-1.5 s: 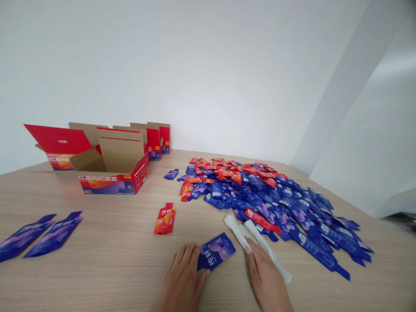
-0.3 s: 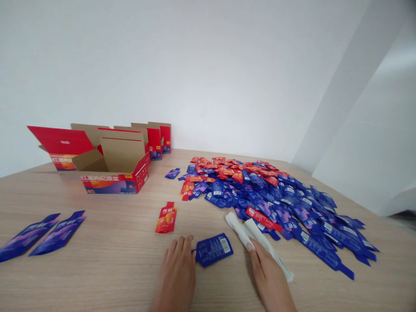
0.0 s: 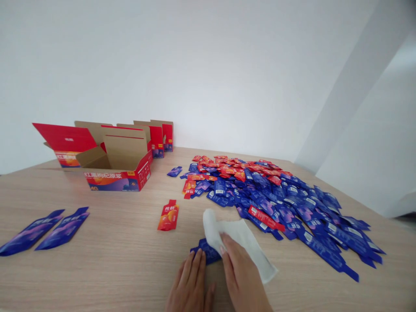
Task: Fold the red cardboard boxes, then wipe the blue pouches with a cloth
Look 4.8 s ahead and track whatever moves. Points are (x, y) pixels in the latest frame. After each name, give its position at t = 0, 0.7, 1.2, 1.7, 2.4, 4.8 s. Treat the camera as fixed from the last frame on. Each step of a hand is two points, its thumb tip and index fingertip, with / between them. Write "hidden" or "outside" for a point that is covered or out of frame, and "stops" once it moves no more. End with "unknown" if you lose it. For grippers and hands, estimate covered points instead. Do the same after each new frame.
blue pouch: (207, 252) (215, 245) (214, 245) (205, 248) (192, 253) hidden
white cloth: (239, 243) (254, 240) (247, 234) (213, 238) (217, 238) (217, 233)
left hand: (206, 282)/(205, 258) (204, 282)/(205, 256) (204, 282)/(206, 257) (198, 282)/(203, 262) (198, 280)/(202, 262) unknown
right hand: (222, 254)/(216, 238) (234, 248)/(229, 232) (237, 247)/(231, 233) (206, 257)/(197, 241) (211, 261)/(198, 244) (214, 255)/(201, 240)

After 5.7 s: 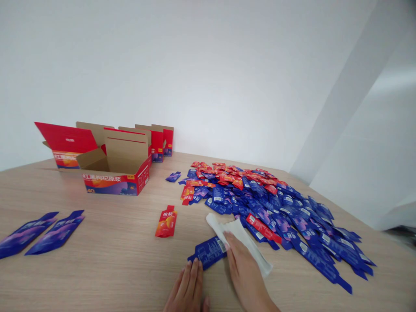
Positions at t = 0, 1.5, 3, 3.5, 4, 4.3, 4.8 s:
blue pouch: (210, 251) (212, 249) (206, 254) (204, 255) (203, 260) (209, 251) (210, 251)
white cloth: (240, 240) (250, 242) (223, 237) (223, 237) (220, 240) (239, 239) (243, 241)
right hand: (225, 251)/(219, 236) (240, 255)/(232, 240) (220, 254)/(211, 240) (220, 258)/(209, 241) (216, 261)/(205, 245) (224, 253)/(217, 237) (228, 252)/(220, 237)

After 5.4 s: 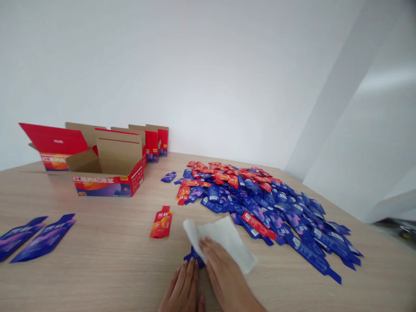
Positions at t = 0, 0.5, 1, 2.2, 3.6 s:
blue pouch: (197, 257) (198, 255) (203, 252) hidden (207, 240)
white cloth: (220, 240) (221, 238) (230, 235) (204, 244) (242, 236)
left hand: (193, 290)/(197, 268) (193, 290)/(197, 269) (192, 290)/(198, 268) (192, 291)/(197, 271) (191, 251)/(195, 245)
right hand: (211, 259)/(201, 244) (212, 259)/(201, 241) (219, 252)/(208, 237) (206, 272)/(189, 254) (244, 249)/(232, 236)

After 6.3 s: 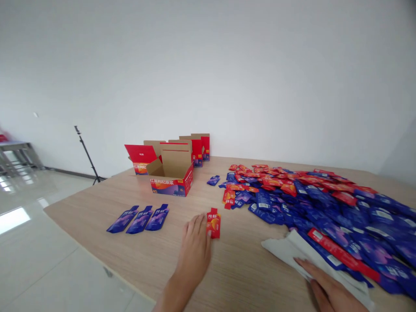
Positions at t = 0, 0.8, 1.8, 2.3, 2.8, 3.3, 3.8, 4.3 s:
white cloth: hidden (328, 274) (350, 279) (350, 279) (350, 279) (350, 279) (328, 266) (331, 264)
blue pouch: (332, 259) (332, 259) (332, 259) (323, 240) (284, 256) (267, 283) (276, 294) (276, 289)
left hand: (205, 233)/(207, 218) (170, 224)/(158, 218) (239, 269)/(241, 250) (240, 272)/(247, 260) (252, 272)/(254, 263) (242, 264)/(240, 268) (255, 306)/(261, 278) outside/(259, 285)

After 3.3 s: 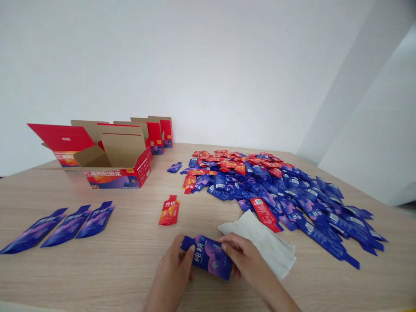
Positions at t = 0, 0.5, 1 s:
white cloth: (260, 242) (250, 230) (255, 227)
blue pouch: (210, 257) (217, 263) (219, 258)
left hand: (195, 244)/(194, 247) (205, 276)/(211, 251) (203, 282)/(210, 257)
right hand: (220, 244)/(217, 249) (247, 236)/(243, 226) (256, 240)/(249, 225)

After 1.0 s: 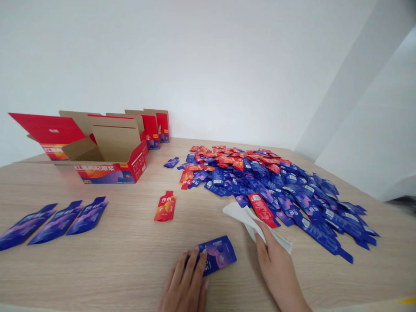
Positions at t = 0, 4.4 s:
white cloth: (255, 225) (229, 240)
right hand: (254, 236)/(246, 221) (230, 262)/(211, 241)

